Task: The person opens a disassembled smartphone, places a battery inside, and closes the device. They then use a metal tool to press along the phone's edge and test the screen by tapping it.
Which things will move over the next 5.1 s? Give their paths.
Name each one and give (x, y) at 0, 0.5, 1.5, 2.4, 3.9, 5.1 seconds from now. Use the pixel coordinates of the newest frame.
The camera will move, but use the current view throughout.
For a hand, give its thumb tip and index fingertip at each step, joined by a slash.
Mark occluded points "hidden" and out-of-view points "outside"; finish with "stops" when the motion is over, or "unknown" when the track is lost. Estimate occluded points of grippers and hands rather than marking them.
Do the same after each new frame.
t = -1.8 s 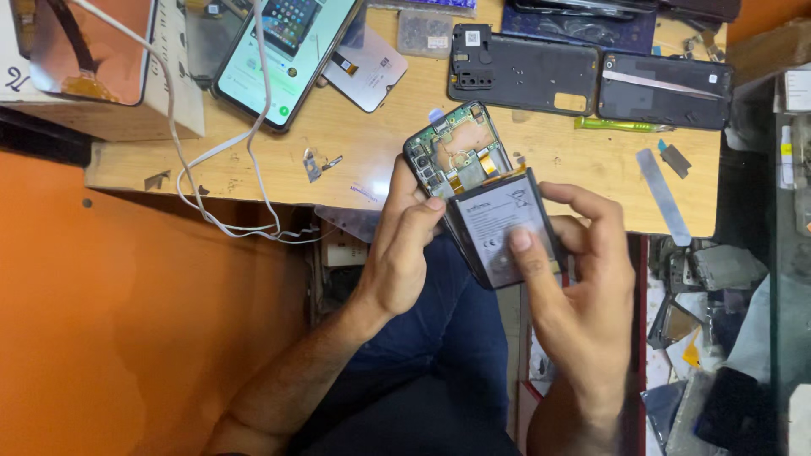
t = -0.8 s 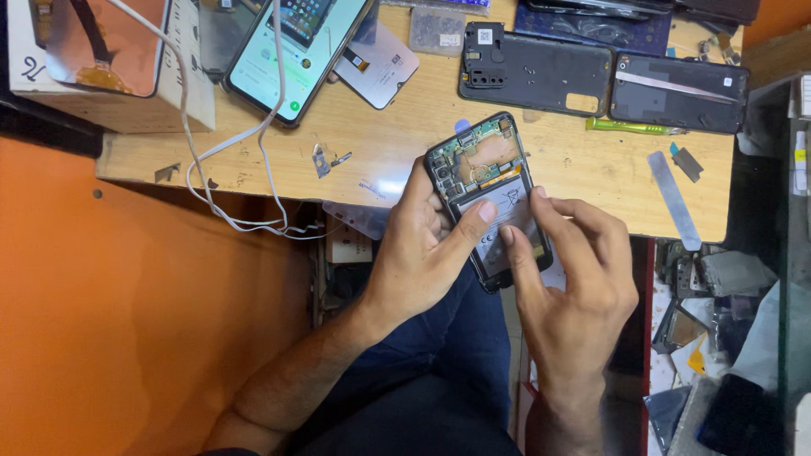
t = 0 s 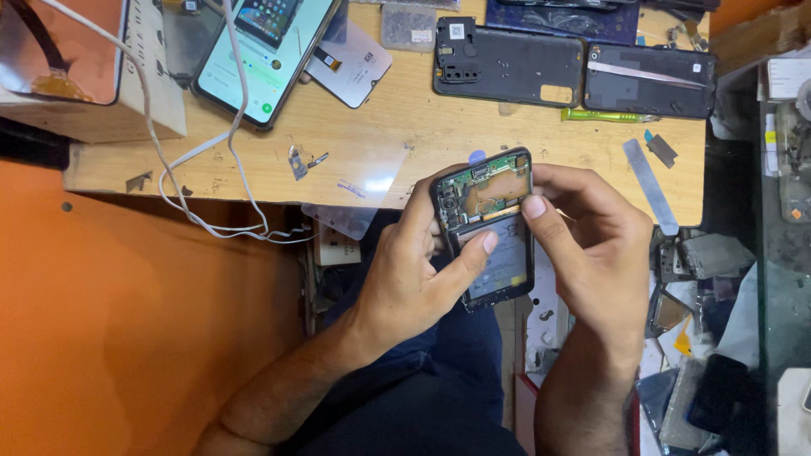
disassembled black smartphone with printed screen film: (487, 228) (488, 230) (565, 217) (519, 154) (496, 148) (498, 148)
metal tweezers: (648, 76) (648, 76) (648, 76) (648, 76) (599, 161) (593, 157)
left hand: (488, 238)/(469, 167) (490, 245)/(471, 173) (542, 245)/(519, 156) (527, 117)/(537, 104) (499, 104)/(514, 101) (497, 104)/(515, 102)
right hand: (530, 204)/(531, 173) (528, 199)/(532, 176) (593, 266)/(629, 256) (701, 194)/(708, 186) (572, 152)/(599, 139) (571, 142)/(586, 139)

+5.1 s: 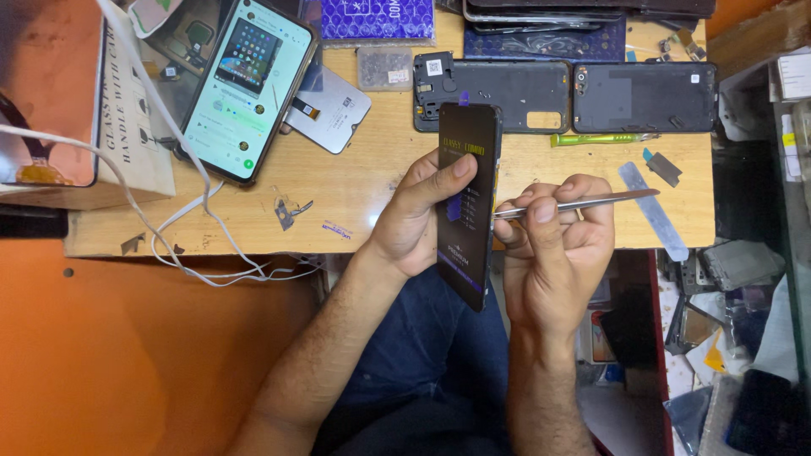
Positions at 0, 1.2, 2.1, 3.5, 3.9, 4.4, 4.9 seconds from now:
disassembled black smartphone with printed screen film: (469, 205) (472, 194) (474, 195) (477, 196) (469, 198) (475, 207) (523, 226)
metal tweezers: (577, 204) (564, 191) (566, 190) (565, 187) (684, 184) (655, 93) (653, 94)
left hand: (463, 162)/(483, 156) (467, 156)/(486, 155) (470, 155)/(486, 147) (478, 156)/(492, 148) (472, 160)/(492, 148) (484, 175)/(494, 152) (550, 204)/(545, 162)
right hand: (544, 199)/(563, 191) (543, 190)/(553, 188) (542, 188)/(555, 183) (545, 188)/(554, 179) (639, 176)/(666, 139) (686, 104)/(683, 69) (599, 252)/(544, 179)

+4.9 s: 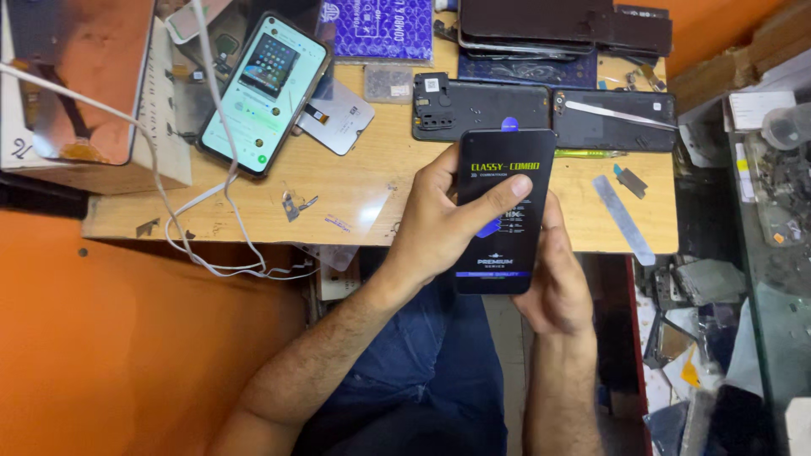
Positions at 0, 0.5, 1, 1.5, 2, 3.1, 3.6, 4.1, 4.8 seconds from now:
disassembled black smartphone with printed screen film: (502, 210) (505, 209) (535, 128) (537, 130) (569, 109) (558, 116) stops
smartphone with lit chat screen: (264, 95) (264, 95) (270, 87) (273, 84) (280, 95) (276, 92) (263, 96) (279, 87) (279, 87)
left hand: (523, 187)/(521, 155) (518, 202)/(480, 134) (274, 159)/(180, 110) (278, 157)/(203, 107) (316, 165)/(210, 120) (314, 161)/(212, 122) (314, 166)/(214, 125) (328, 168)/(274, 142) (343, 175)/(274, 103)
right hand: (564, 230)/(521, 174) (558, 201)/(498, 180) (587, 131)/(522, 118) (586, 139)/(526, 121) (622, 117)/(551, 98) (612, 123)/(541, 103) (607, 123)/(536, 95) (607, 123)/(542, 103) (612, 123)/(549, 107)

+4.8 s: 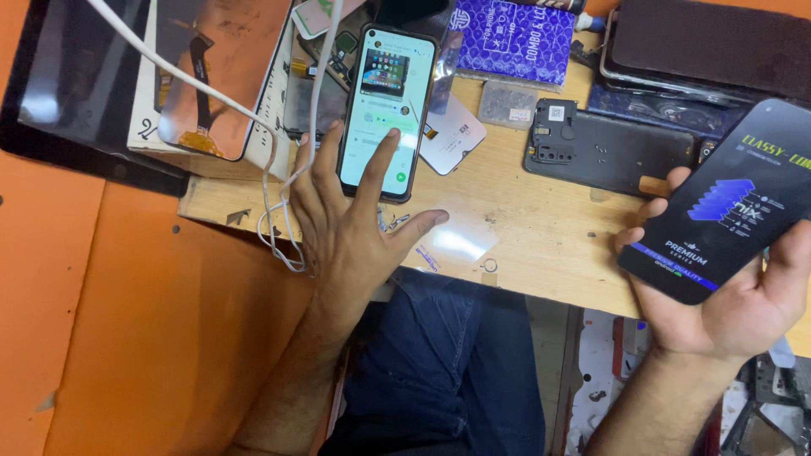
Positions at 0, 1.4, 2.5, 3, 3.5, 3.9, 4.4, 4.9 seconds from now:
disassembled black smartphone with printed screen film: (727, 203) (706, 185) (715, 194) (703, 189) (705, 200) (704, 211) (690, 223) (692, 221)
left hand: (445, 223)/(391, 139) (418, 187)/(395, 173) (430, 182)/(411, 169) (423, 168)/(406, 160) (378, 209)/(373, 196) (380, 194)/(378, 170) (387, 212)/(388, 175) (374, 193)/(335, 144)
right hand: outside/(725, 192) (782, 203)/(703, 156) (786, 214)/(718, 173) (780, 199)/(697, 149) (785, 209)/(697, 149) (759, 219)/(708, 177) (743, 218)/(698, 177) (736, 210)/(706, 186)

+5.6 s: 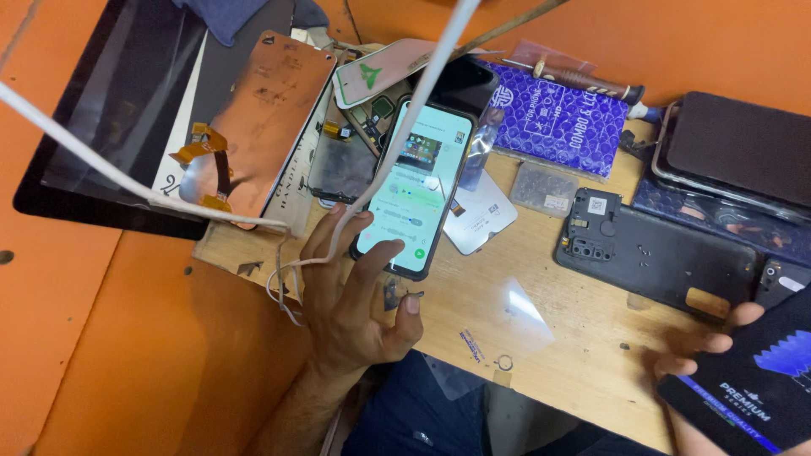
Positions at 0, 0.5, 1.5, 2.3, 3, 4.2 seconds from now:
disassembled black smartphone with printed screen film: (763, 370) (807, 362) outside (804, 370) (808, 397) (784, 376)
left hand: (410, 294)/(396, 244) (452, 305)/(436, 265) (425, 305)/(390, 246) (426, 306)/(392, 261) (407, 315)/(398, 281) (409, 308)/(403, 272)
right hand: (799, 355)/(755, 318) outside outside outside/(802, 311) outside outside/(779, 330)

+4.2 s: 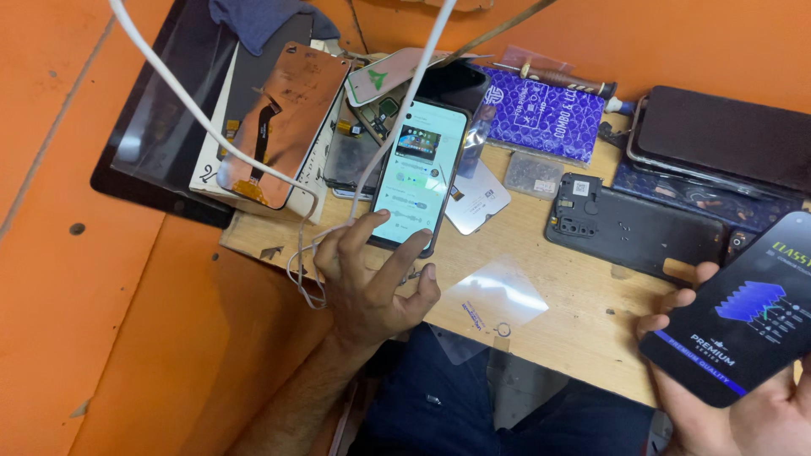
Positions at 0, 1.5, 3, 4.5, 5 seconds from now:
disassembled black smartphone with printed screen film: (745, 309) (759, 332) (758, 335) (762, 322) (755, 319)
left hand: (428, 266)/(423, 235) (416, 276)/(366, 231) (390, 269)/(367, 256) (442, 258)/(393, 206) (459, 283)/(417, 223)
right hand: (784, 313)/(737, 268) outside/(750, 311) outside/(751, 318) outside/(763, 311) outside/(767, 307)

